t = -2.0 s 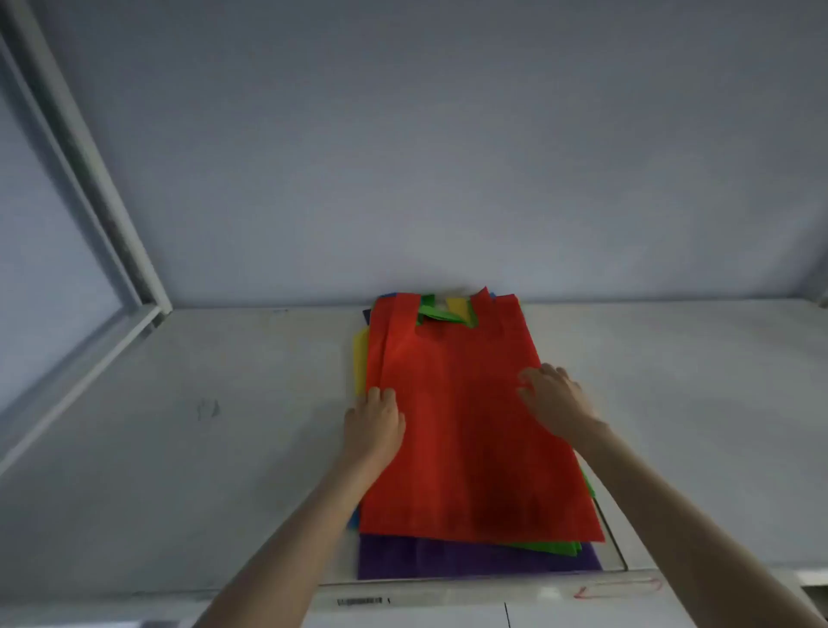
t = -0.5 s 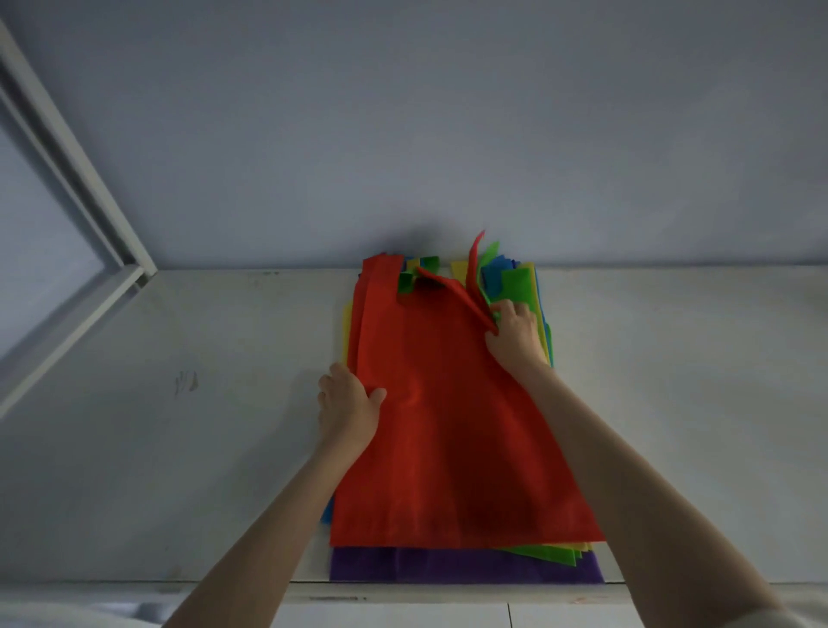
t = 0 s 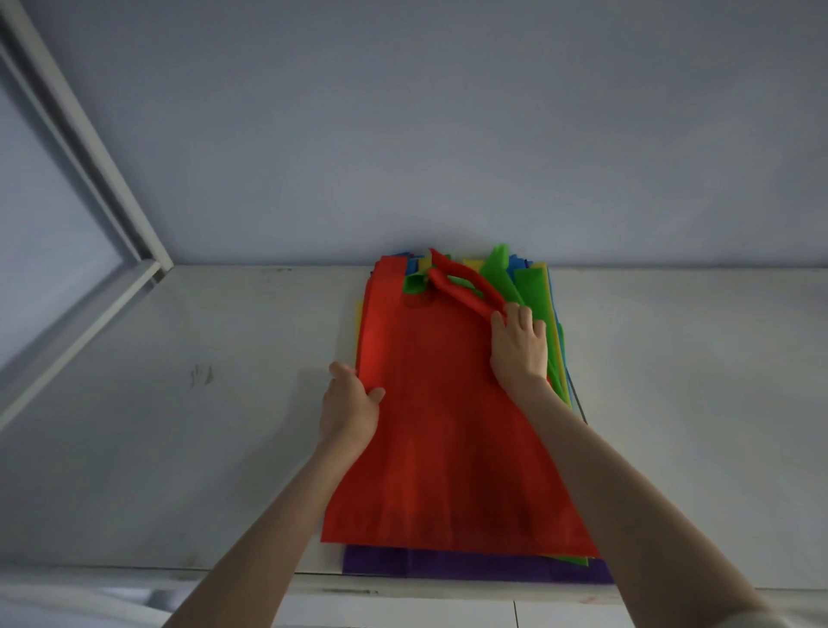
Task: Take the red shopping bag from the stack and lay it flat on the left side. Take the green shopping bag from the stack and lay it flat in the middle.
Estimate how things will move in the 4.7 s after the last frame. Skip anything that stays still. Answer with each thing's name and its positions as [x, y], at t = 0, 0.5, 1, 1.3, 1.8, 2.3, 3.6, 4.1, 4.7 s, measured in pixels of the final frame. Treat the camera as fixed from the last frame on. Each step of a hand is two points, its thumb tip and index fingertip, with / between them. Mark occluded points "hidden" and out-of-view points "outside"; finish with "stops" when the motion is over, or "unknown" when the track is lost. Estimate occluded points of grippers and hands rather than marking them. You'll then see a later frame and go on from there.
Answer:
red shopping bag: [446, 414] [448, 415] [450, 418] [438, 426] [431, 415] [434, 408] [193, 408] [194, 402] [187, 393]
left hand: [377, 386]/[350, 374] [378, 388]/[354, 376] [377, 388]/[347, 377] [357, 389]/[339, 381] [334, 386]/[323, 385] [338, 377]/[329, 386] [93, 390]/[102, 400] [103, 380]/[100, 361] [391, 350]/[355, 350]
right hand: [509, 333]/[502, 323] [506, 338]/[501, 318] [501, 325]/[521, 331] [497, 338]/[498, 314] [497, 332]/[506, 334] [501, 347]/[507, 342] [283, 334]/[277, 342] [294, 336]/[299, 334] [503, 323]/[503, 306]

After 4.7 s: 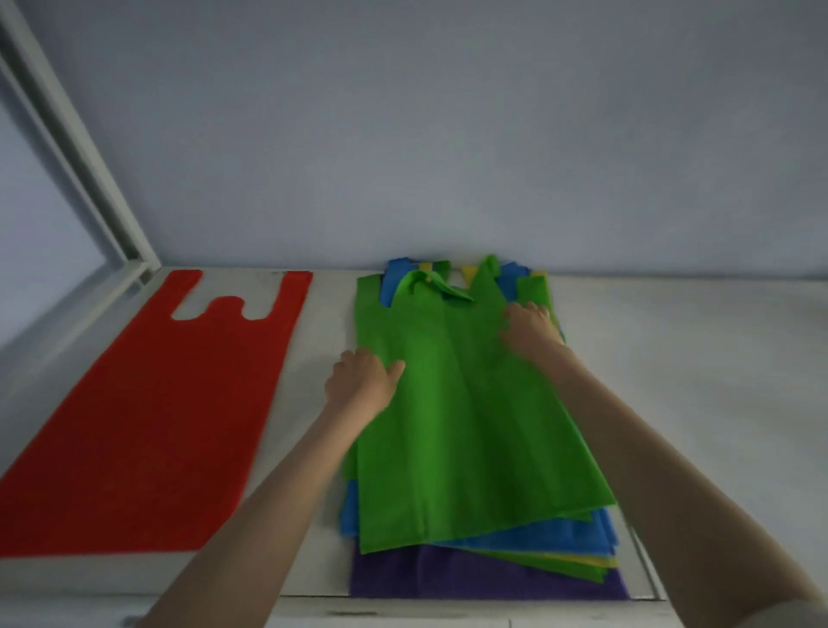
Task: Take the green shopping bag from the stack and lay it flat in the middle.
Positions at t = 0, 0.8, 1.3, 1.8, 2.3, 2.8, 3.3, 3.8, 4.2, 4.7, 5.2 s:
green shopping bag: [463, 408] [478, 405] [466, 406] [464, 405] [465, 404] [495, 411] [502, 411] [524, 417] [724, 342] [733, 429] [742, 431]
left hand: [396, 358]/[358, 357] [410, 360]/[379, 349] [407, 361]/[375, 352] [408, 362]/[378, 355] [409, 362]/[379, 355] [422, 369]/[388, 356] [416, 372]/[393, 364] [442, 360]/[428, 362] [646, 280]/[625, 291] [637, 400]/[616, 402] [646, 397]/[629, 414]
right hand: [508, 331]/[507, 314] [541, 341]/[558, 322] [512, 336]/[490, 321] [504, 343]/[485, 325] [518, 330]/[532, 296] [552, 335]/[559, 338] [547, 329]/[568, 331] [582, 342]/[593, 342] [772, 256]/[765, 262] [767, 354]/[755, 355] [775, 354]/[760, 347]

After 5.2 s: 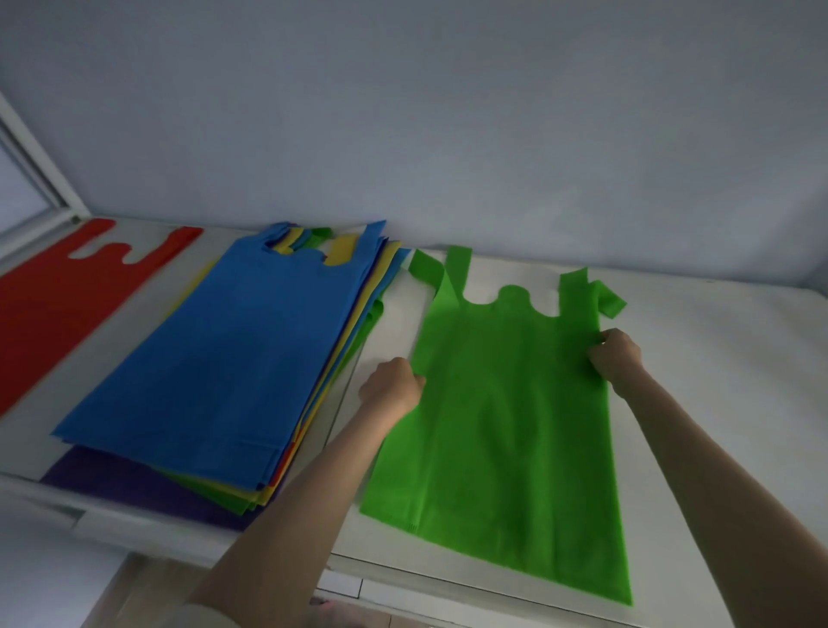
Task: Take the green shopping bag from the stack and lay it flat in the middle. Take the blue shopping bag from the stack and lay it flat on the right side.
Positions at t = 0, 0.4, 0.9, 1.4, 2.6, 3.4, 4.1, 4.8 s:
green shopping bag: [507, 421] [500, 397] stops
blue shopping bag: [230, 352] [230, 352] [230, 352] [225, 354] [229, 355] [239, 360] [252, 368] [257, 367]
left hand: [418, 373]/[405, 388] [370, 331]/[356, 343] [200, 304]/[188, 300] [206, 324]/[197, 308] [209, 324]/[198, 309] [203, 310]/[175, 307] [202, 336]/[222, 315] [196, 319]/[215, 290]
right hand: [600, 351]/[601, 344] [546, 320]/[559, 297] [341, 290]/[358, 284] [311, 299]/[305, 282] [315, 299]/[327, 286] [321, 277]/[363, 291] [334, 298]/[364, 287] [326, 281]/[360, 286]

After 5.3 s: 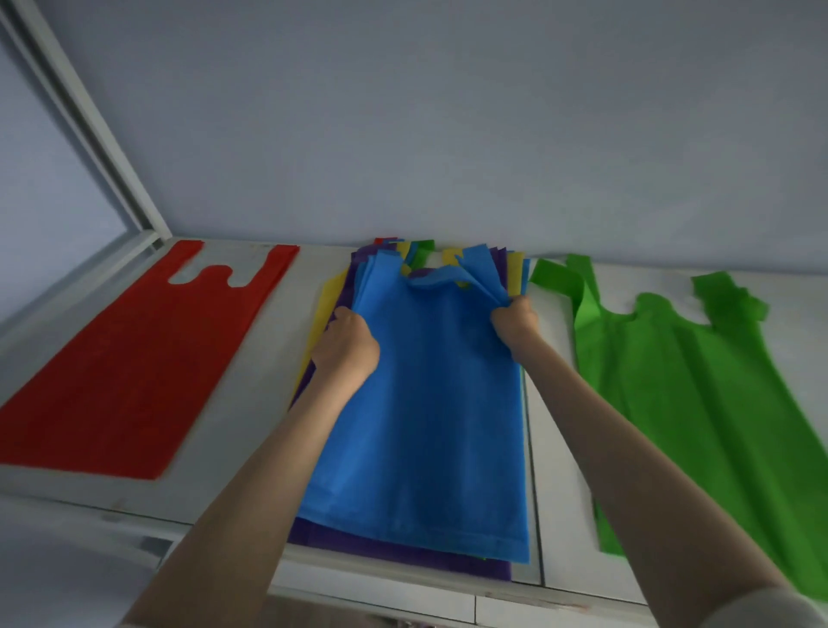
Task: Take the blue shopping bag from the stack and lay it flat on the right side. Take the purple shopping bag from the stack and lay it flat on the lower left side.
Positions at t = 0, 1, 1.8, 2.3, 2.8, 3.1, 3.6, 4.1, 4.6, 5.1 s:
blue shopping bag: [433, 404] outside outside [760, 336] stops
purple shopping bag: [347, 291] [347, 291] [347, 291] [347, 291] [347, 291] [347, 291] [347, 291] [432, 386] [438, 386] [449, 389]
left hand: [354, 335]/[335, 315] outside outside outside [644, 367]/[622, 351] [413, 382]/[393, 358] [344, 393]/[325, 367] [346, 393]/[329, 360] [343, 373]/[322, 352] [333, 377]/[319, 348]
right hand: [502, 314]/[508, 303] outside outside outside outside/[802, 324] [595, 323]/[573, 309] [469, 346]/[490, 337] [436, 340]/[469, 326] [436, 315]/[479, 336] [457, 322]/[477, 331]

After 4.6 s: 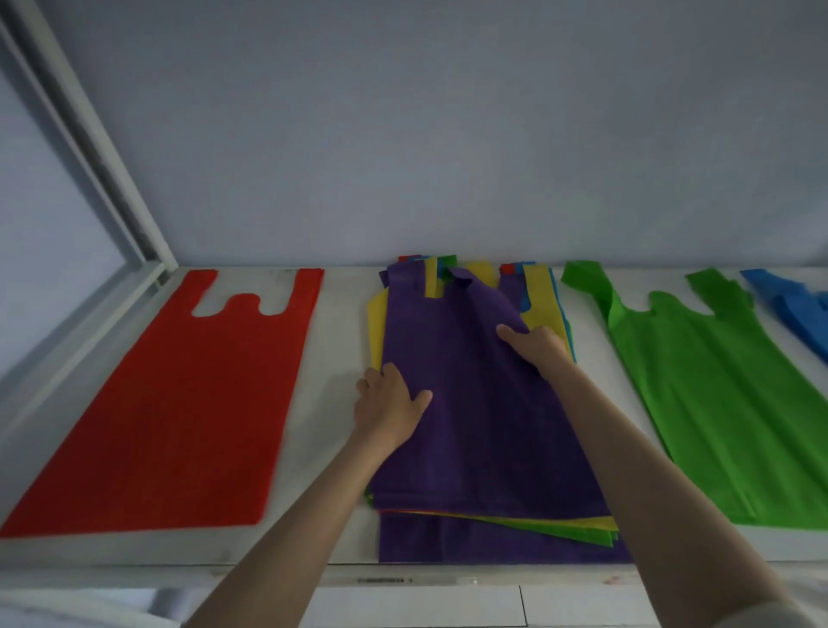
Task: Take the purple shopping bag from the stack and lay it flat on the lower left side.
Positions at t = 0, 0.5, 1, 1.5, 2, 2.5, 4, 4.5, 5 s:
purple shopping bag: [472, 395] [483, 398] [487, 404] [510, 432] [507, 458] [502, 442] outside outside outside
left hand: [425, 389]/[393, 371] [414, 394]/[389, 367] [414, 396]/[393, 392] [426, 411]/[443, 371] [424, 445]/[425, 381] [411, 416]/[420, 368] outside outside outside
right hand: [496, 324]/[529, 341] [516, 329]/[527, 337] [540, 341]/[542, 341] [567, 360]/[568, 338] [563, 393]/[578, 371] [560, 375]/[564, 356] outside/[598, 608] outside outside/[372, 607]

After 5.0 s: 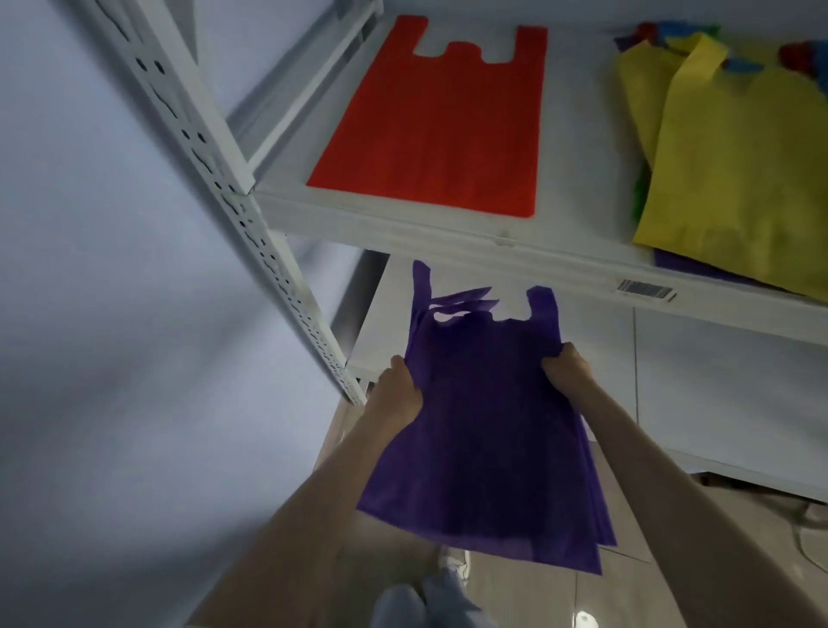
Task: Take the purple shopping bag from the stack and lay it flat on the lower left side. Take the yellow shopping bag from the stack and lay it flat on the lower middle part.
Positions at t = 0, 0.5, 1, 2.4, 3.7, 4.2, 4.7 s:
purple shopping bag: [489, 427] [459, 319] [446, 333] [548, 338] stops
yellow shopping bag: [744, 168] [744, 168] [744, 168] [744, 168] [757, 172] [778, 184] [791, 193]
left hand: [406, 387]/[403, 372] [412, 308]/[403, 301] [403, 324]/[402, 310] [692, 135]/[652, 127] [668, 114]/[638, 105] [689, 125]/[657, 106] [700, 146]/[652, 134]
right hand: [547, 362]/[552, 356] [501, 307]/[503, 308] [493, 311]/[488, 303] outside outside outside outside

